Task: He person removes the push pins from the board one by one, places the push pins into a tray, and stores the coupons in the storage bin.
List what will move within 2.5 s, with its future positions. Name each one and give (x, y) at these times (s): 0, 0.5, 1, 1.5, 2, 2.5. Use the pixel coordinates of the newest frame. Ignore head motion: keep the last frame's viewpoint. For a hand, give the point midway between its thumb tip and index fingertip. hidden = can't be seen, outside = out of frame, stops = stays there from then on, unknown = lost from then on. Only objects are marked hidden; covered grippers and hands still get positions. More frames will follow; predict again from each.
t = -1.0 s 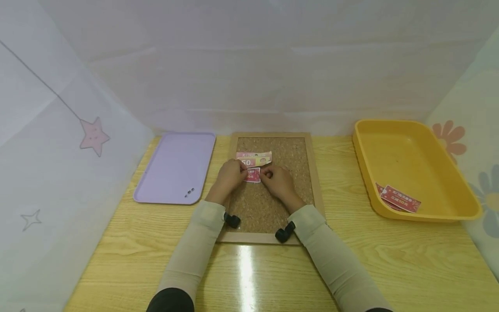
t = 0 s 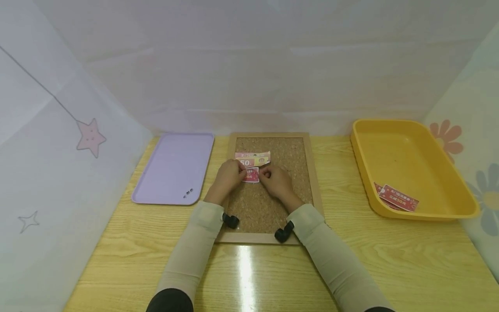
right hand: (254, 175) (253, 175) (254, 174) (255, 175) (257, 174) (267, 173)

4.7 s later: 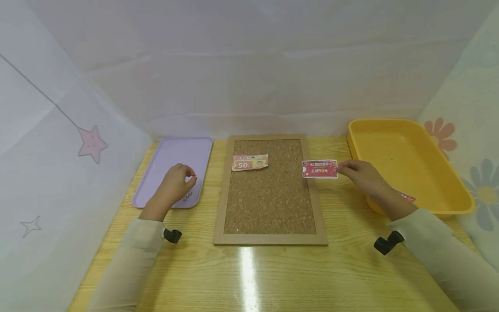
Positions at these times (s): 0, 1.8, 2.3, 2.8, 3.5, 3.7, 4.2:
red coupon: (320, 169) (386, 163) (389, 168) (390, 179) (390, 188) stops
small dark push pin: (195, 177) (187, 185) (188, 185) hidden hidden hidden hidden
left hand: (188, 178) (177, 183) (178, 184) (178, 182) (198, 170) (206, 168) unknown
right hand: (331, 167) (400, 164) (400, 167) (393, 165) (352, 152) (333, 153) unknown

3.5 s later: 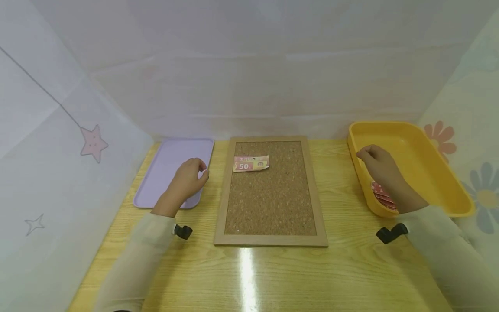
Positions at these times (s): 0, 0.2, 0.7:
right hand: (352, 154) (333, 155) unknown

